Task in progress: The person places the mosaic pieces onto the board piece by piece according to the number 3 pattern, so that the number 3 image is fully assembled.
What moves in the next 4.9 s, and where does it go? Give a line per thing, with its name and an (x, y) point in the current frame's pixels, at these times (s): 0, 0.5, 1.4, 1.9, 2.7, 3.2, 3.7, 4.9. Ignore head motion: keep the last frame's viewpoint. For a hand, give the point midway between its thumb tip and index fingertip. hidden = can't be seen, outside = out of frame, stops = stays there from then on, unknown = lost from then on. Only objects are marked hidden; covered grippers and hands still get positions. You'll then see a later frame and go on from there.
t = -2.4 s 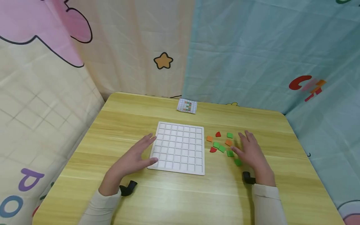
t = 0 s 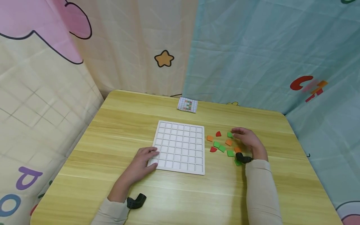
green square tile: (230, 134) (230, 134) (230, 134) (230, 134) (230, 134) (226, 132) (212, 128) (185, 129)
right hand: (232, 132) (231, 134) (230, 135) (230, 135) (229, 135) (225, 132) (211, 128) (183, 129)

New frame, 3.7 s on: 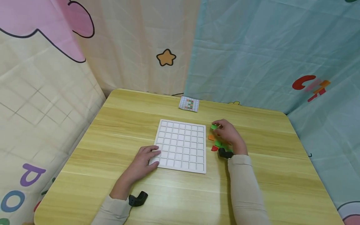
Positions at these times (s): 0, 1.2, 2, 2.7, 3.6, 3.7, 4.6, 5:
green square tile: (214, 127) (186, 128) (182, 131) stops
right hand: (212, 127) (184, 128) (180, 132) (180, 132) (181, 131) (182, 130) (206, 129) (213, 133)

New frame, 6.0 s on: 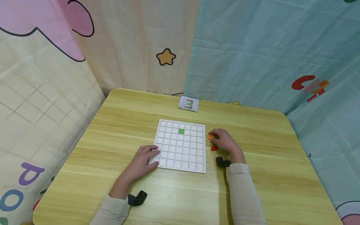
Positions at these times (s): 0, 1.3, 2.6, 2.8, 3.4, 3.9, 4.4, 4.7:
orange square tile: (210, 137) (209, 135) (187, 129) (183, 129) (176, 129) stops
right hand: (209, 137) (208, 136) (185, 129) (181, 129) (175, 128) stops

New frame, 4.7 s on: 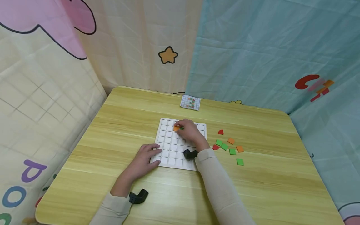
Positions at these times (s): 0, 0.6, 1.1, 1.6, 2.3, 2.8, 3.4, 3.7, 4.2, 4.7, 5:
right hand: (174, 129) (175, 127) (186, 124) (209, 126) (220, 131) (221, 132) (220, 133) (219, 134) (218, 134) (218, 134) (216, 132)

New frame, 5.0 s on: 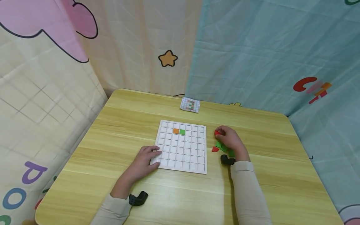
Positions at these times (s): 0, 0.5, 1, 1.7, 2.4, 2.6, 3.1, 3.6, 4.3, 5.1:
red quarter-circle tile: (217, 133) (207, 128) (198, 128) (189, 130) (188, 132) stops
right hand: (215, 134) (204, 130) (195, 129) (186, 132) (186, 133) (186, 133) (186, 133) (190, 134) (207, 140) (219, 144)

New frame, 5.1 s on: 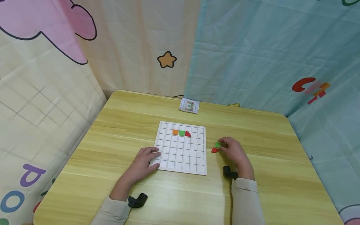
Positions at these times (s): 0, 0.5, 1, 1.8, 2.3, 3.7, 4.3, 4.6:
green square tile: (218, 145) (218, 145) (218, 145) (218, 144) (216, 142) (193, 135) (188, 137) (187, 137)
right hand: (219, 145) (218, 145) (218, 145) (218, 145) (216, 143) (192, 137) (186, 138) (186, 139)

